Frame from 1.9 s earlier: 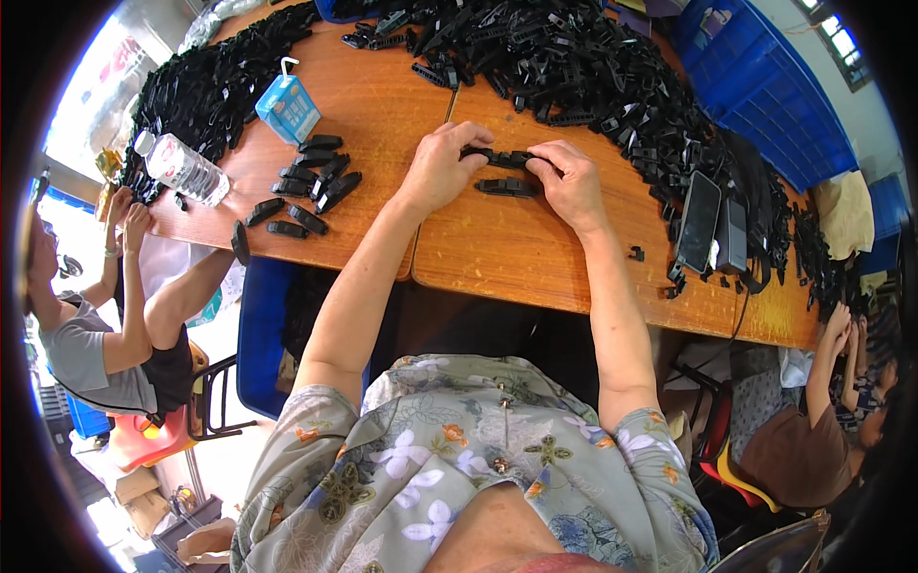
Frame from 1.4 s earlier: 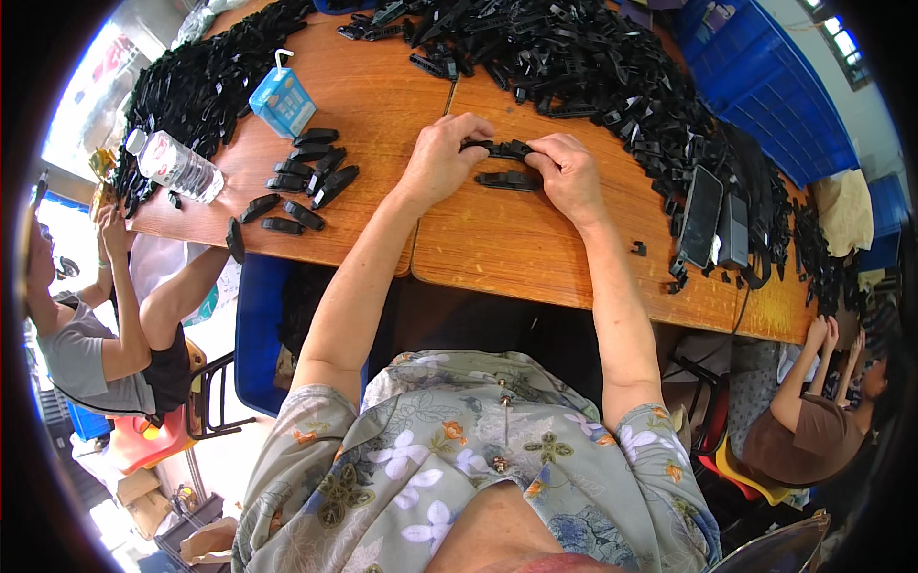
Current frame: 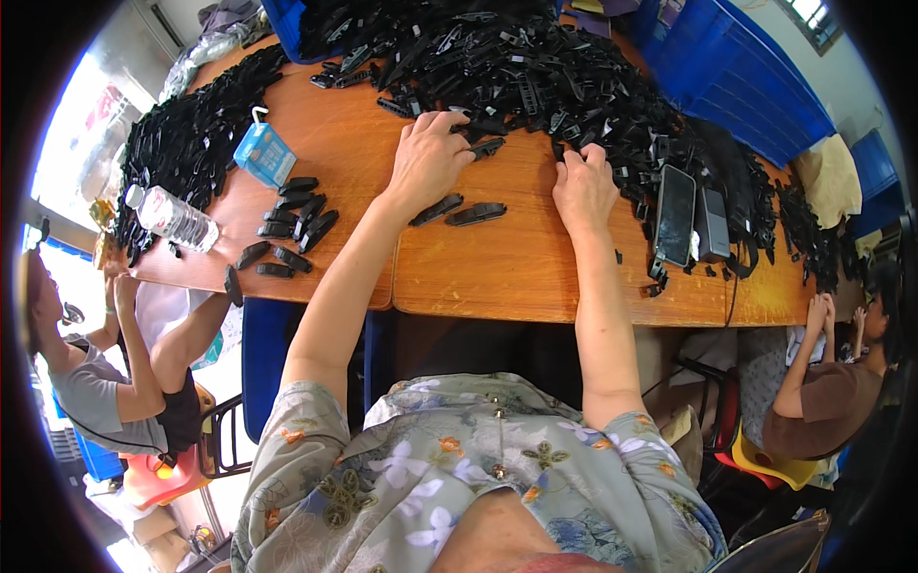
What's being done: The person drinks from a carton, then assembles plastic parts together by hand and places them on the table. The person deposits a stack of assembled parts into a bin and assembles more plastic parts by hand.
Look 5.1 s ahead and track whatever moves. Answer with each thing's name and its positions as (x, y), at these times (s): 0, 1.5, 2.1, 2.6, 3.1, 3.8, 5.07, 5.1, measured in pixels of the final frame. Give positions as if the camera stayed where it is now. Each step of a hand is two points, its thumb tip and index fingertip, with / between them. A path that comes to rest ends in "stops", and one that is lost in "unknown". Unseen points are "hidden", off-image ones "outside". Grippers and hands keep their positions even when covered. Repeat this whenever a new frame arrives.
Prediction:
black plastic buckle: (436, 209) (436, 209) (436, 209) (436, 209) (436, 209) (436, 209) (402, 254) (394, 262)
black plastic buckle: (479, 148) (453, 165) (468, 174) (470, 180) (472, 190) (472, 190) (464, 194) (455, 196)
black plastic buckle: hidden hidden hidden hidden (470, 135) (473, 162) (454, 185) (443, 189)
small black plastic cap: (559, 152) (513, 181) (518, 187) (499, 178) hidden hidden hidden hidden
left hand: (469, 155)/(465, 151) (448, 171)/(449, 153) (462, 178)/(466, 155) (462, 179)/(470, 156) (460, 145)/(465, 130) (459, 162)/(472, 147) (499, 229)/(493, 190) (484, 231)/(477, 196)
right hand: (561, 164)/(567, 158) (502, 188)/(510, 180) (526, 182)/(526, 175) (498, 183)/(500, 178) (552, 163)/(553, 153) (529, 177)/(528, 169) (550, 152)/(541, 125) (547, 151)/(537, 123)

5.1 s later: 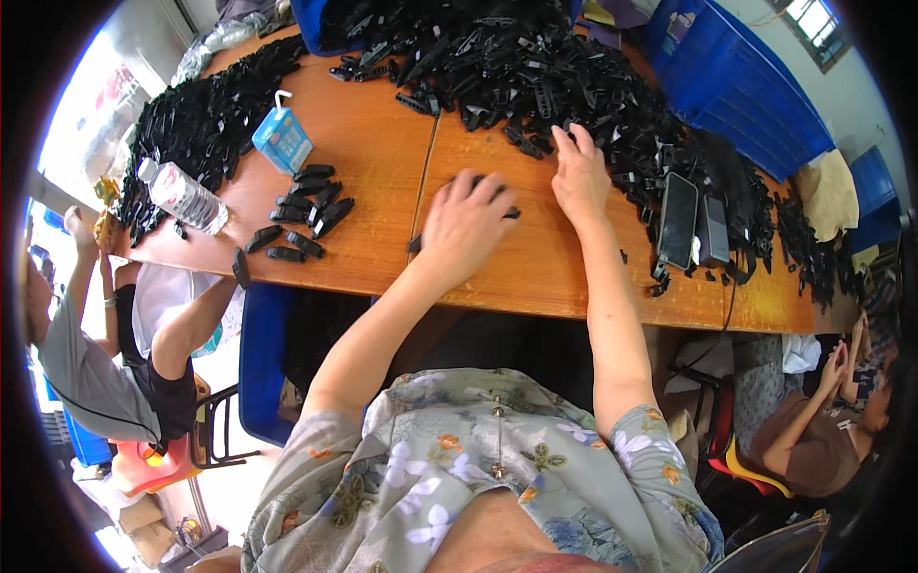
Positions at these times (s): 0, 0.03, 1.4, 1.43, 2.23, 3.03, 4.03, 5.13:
black plastic buckle: hidden hidden (450, 182) (456, 179) (487, 176) (495, 226) stops
black plastic buckle: hidden hidden hidden hidden hidden (434, 107) (466, 191) (474, 192)
small black plastic cap: hidden hidden (507, 162) (512, 162) (488, 191) hidden hidden hidden
small black plastic cap: hidden hidden hidden hidden hidden hidden (500, 163) (512, 178)
left hand: (512, 225)/(508, 187) (497, 226)/(492, 192) (464, 187)/(470, 163) (465, 188)/(471, 163) (467, 196)/(469, 170) (437, 133)/(443, 99) (459, 196)/(454, 188) (464, 201)/(462, 182)
right hand: (563, 155)/(555, 128) (560, 154)/(551, 127) (520, 166)/(524, 155) (519, 166)/(523, 155) (494, 189)/(502, 192) (553, 146)/(549, 128) (498, 180)/(504, 166) (507, 186)/(510, 173)

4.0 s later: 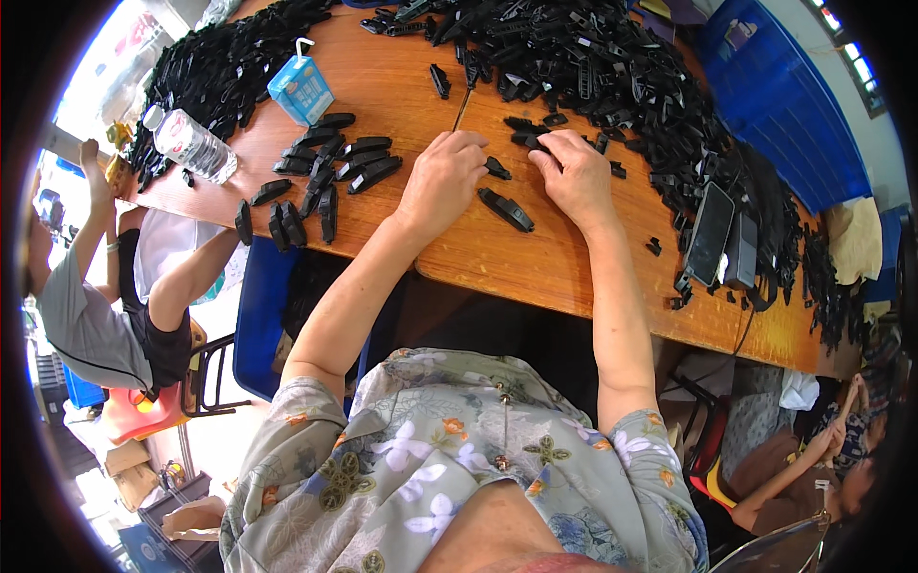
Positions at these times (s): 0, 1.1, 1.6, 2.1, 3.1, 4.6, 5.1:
black plastic buckle: (492, 166) (501, 168) (503, 172) (509, 200) stops
black plastic buckle: hidden hidden hidden hidden (514, 148) (527, 179) (527, 179)
small black plastic cap: (532, 142) (542, 159) (530, 176) hidden hidden hidden hidden
small black plastic cap: hidden hidden hidden (524, 129) (545, 147) hidden hidden
left hand: (483, 170)/(479, 161) (488, 177)/(488, 155) (491, 179)/(493, 155) (486, 125)/(498, 111) (495, 157)/(503, 133) (504, 137)/(529, 122) (504, 148)/(514, 123)
right hand: (527, 159)/(536, 145) (536, 166)/(541, 153) (529, 183)/(529, 171) (520, 144)/(523, 129) (545, 158)/(544, 142) (550, 150)/(554, 133) (544, 156)/(545, 145)

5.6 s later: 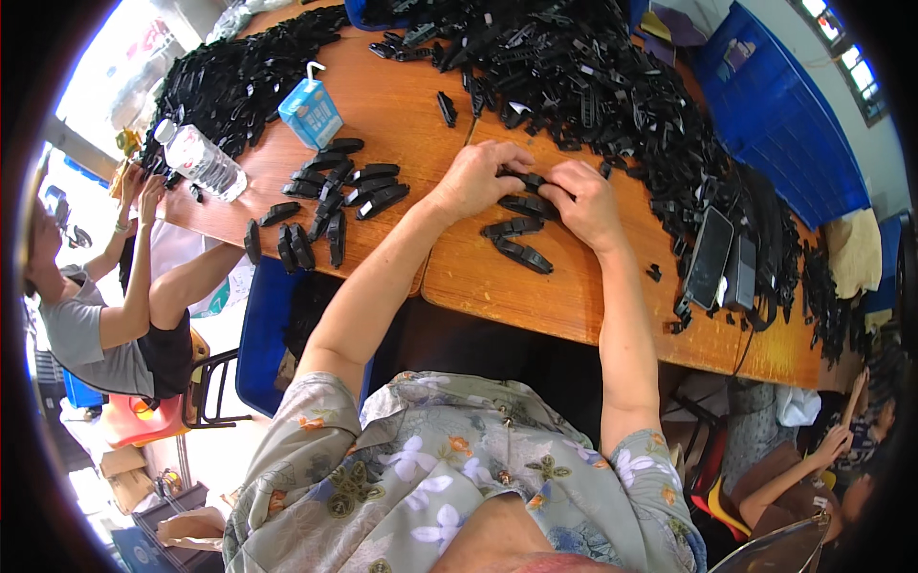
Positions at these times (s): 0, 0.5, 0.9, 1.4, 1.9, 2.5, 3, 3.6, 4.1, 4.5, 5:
black plastic buckle: (519, 178) (525, 213) stops
black plastic buckle: (446, 109) (470, 125) (520, 157) (527, 162) (536, 174) (510, 202) stops
black plastic buckle: hidden hidden hidden hidden hidden (477, 98) (520, 156) (526, 160) (529, 166) (534, 180) (523, 186)
small black plastic cap: hidden (578, 173) (558, 165) (563, 172) (547, 175) hidden hidden hidden hidden hidden hidden
small black plastic cap: hidden hidden hidden hidden hidden (573, 171) (550, 171) (558, 160) (542, 167) hidden hidden
left hand: (517, 181)/(526, 159) (475, 137)/(472, 122) (521, 157)/(525, 142) (515, 158)/(527, 141) (527, 171)/(537, 149) (471, 129)/(485, 103) (504, 158)/(506, 154) (517, 162)/(529, 136) (517, 169)/(528, 141) (508, 168)/(521, 147) (510, 130)/(517, 107)
right hand: (545, 185)/(551, 185) (573, 176)/(577, 163) (560, 169)/(557, 156) (558, 175)/(563, 164) (542, 181)/(551, 176) (570, 172)/(573, 163) (554, 175)/(555, 161) (557, 169)/(561, 156) (540, 174)/(542, 166) (583, 162)/(583, 152) (558, 169)/(560, 164)

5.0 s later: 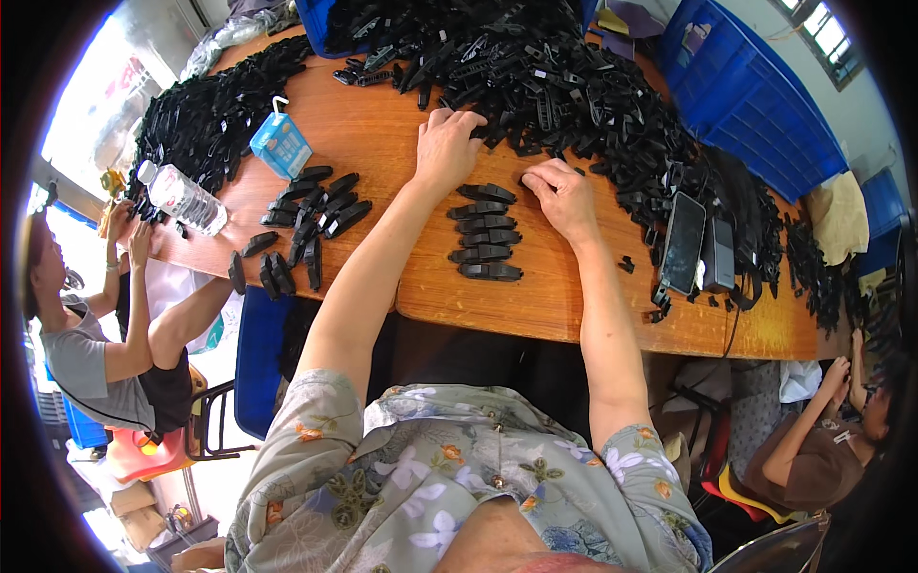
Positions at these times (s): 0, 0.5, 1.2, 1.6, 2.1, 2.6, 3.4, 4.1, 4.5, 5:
black plastic buckle: hidden hidden (455, 108) (490, 165) (495, 169) (488, 192) (496, 195) stops
black plastic buckle: hidden hidden hidden (424, 145) (424, 145) (441, 146) (472, 150) (490, 167) (491, 169) (509, 186)
small black plastic cap: hidden (536, 166) (486, 156) (530, 152) (520, 171) hidden hidden hidden hidden hidden
small black plastic cap: hidden hidden hidden hidden hidden hidden (530, 151) (516, 169) hidden hidden
left hand: (478, 142)/(483, 120) (462, 150)/(469, 127) (445, 122)/(442, 103) (478, 162)/(488, 148) (480, 171)/(493, 150) (461, 145)/(466, 123) (466, 148)/(465, 136) (477, 169)/(490, 148) (479, 171)/(492, 149) (511, 181)/(500, 137)
right hand: (528, 176)/(529, 171) (532, 174)/(537, 165) (488, 163)/(488, 156) (529, 161)/(531, 151) (518, 177)/(522, 166) (501, 190)/(501, 184) (537, 147)/(540, 148) (510, 176)/(514, 164) (505, 175)/(506, 167) (562, 162)/(571, 165)

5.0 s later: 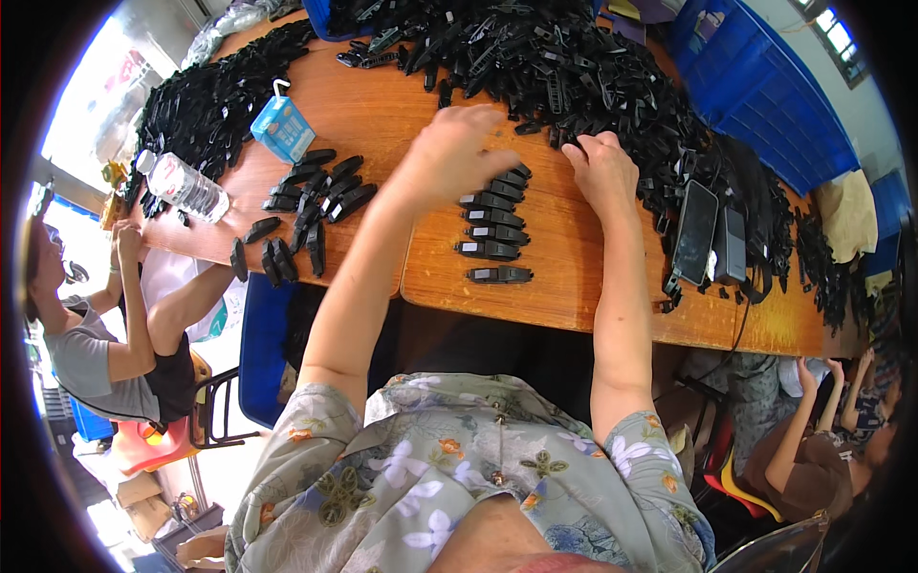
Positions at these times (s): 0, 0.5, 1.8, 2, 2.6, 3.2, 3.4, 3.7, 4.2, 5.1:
black plastic buckle: (499, 275) (440, 237) hidden hidden hidden hidden hidden hidden hidden hidden
black plastic buckle: (488, 251) (443, 212) hidden hidden hidden hidden hidden hidden hidden hidden
black plastic buckle: (498, 235) (447, 198) hidden hidden hidden hidden hidden hidden hidden hidden
black plastic buckle: (514, 169) (475, 140) hidden hidden hidden hidden hidden hidden hidden hidden
black plastic buckle: hidden hidden hidden (439, 96) (468, 139) (470, 179) (477, 179) (482, 179) (489, 205) (484, 206)
small black plastic cap: hidden hidden hidden hidden (537, 162) (534, 158) (516, 165) (503, 177) hidden hidden
left hand: (516, 164)/(504, 119) (531, 184)/(517, 144) (316, 255)/(307, 236) (427, 117)/(424, 99) (477, 144)/(467, 137) (451, 175)/(460, 159) (453, 183)/(460, 167) (456, 183)/(462, 170) (460, 195)/(470, 175) (446, 148)/(449, 133)
right hand: (568, 145)/(578, 148) (572, 147)/(575, 136) (539, 150)/(534, 142) (549, 152)/(546, 140) (536, 158)/(540, 155) (527, 164)/(534, 153) (511, 173)/(515, 160) (501, 187)/(505, 175) (533, 155)/(531, 139) (548, 152)/(550, 156)

